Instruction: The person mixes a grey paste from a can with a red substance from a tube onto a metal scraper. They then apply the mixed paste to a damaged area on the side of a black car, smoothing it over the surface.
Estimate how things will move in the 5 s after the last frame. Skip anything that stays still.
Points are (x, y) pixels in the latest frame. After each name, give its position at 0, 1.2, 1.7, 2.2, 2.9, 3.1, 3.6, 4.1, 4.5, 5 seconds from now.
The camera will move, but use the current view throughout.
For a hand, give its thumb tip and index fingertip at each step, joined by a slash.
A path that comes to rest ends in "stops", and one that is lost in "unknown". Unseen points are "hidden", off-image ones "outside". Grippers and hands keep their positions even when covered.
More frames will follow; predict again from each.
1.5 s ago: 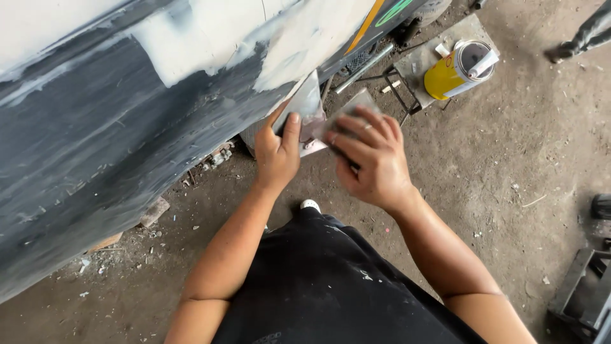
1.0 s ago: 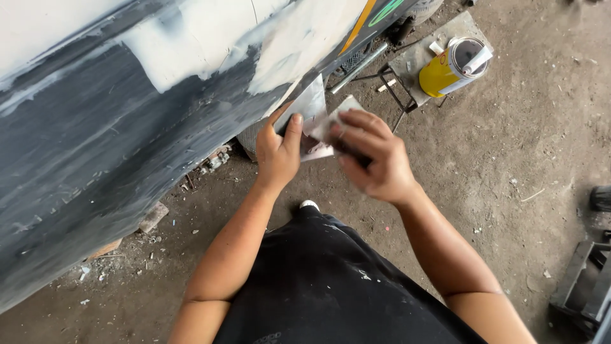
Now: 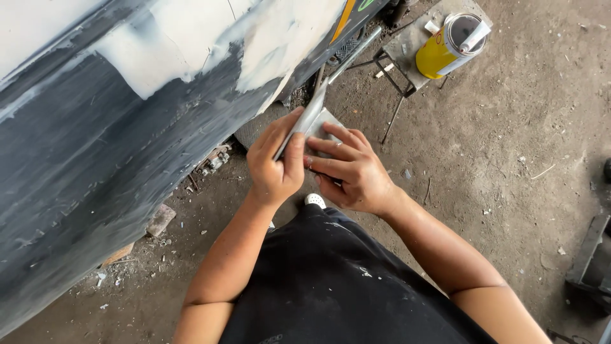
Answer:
metal scraper with pink paste: (305, 117) (295, 116) (295, 99) (288, 118) (287, 101) (290, 122) (271, 111) (250, 118) (244, 132) (234, 152)
small dark-handled metal scraper: (326, 132) (339, 138) (319, 132) (343, 130) (325, 132) (335, 144) (322, 120) (289, 125) (262, 163) (264, 150)
left hand: (299, 129)/(300, 110) (274, 106)/(280, 90) (279, 115)/(275, 94) (265, 111)/(270, 98) (275, 116)/(270, 94) (268, 117)/(278, 103) (262, 121)/(256, 104) (237, 128)/(233, 109) (223, 130)/(230, 116) (225, 171)/(223, 150)
right hand: (323, 178)/(306, 158) (351, 156)/(341, 127) (320, 166)/(305, 149) (351, 158)/(340, 132) (332, 174)/(319, 155) (345, 170)/(332, 145) (321, 164)/(305, 142) (291, 169)/(275, 150) (276, 188)/(258, 158) (267, 189)/(251, 162)

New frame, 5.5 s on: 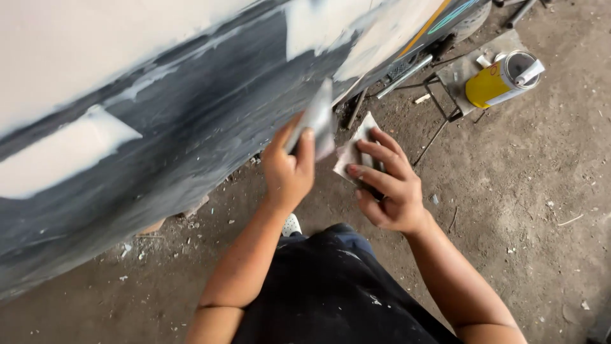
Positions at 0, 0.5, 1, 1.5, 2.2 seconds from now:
metal scraper with pink paste: (318, 119) (319, 189) (313, 301) (212, 299) (98, 280)
small dark-handled metal scraper: (357, 151) (384, 193) (325, 304) outside outside
left hand: (300, 133)/(299, 118) (292, 180)/(299, 168) (297, 311)/(300, 295) (174, 302)/(187, 275) (60, 285)/(83, 261)
right hand: (359, 192)/(349, 169) (381, 223)/(374, 198) (331, 327)/(318, 314) outside/(250, 335) outside/(158, 340)

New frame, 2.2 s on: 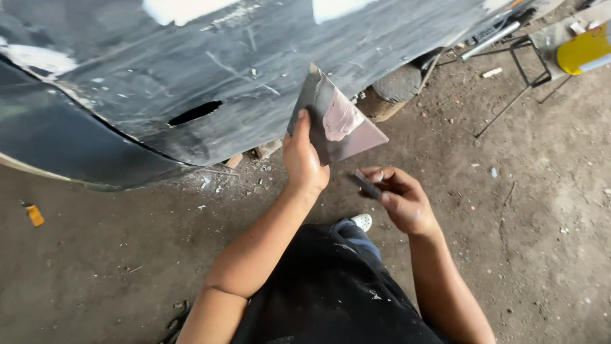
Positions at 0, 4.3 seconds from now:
metal scraper with pink paste: (329, 119) (406, 94)
small dark-handled metal scraper: (366, 184) (395, 133)
left hand: (307, 116)/(313, 105) outside
right hand: (387, 198)/(374, 174) (400, 153)/(393, 115)

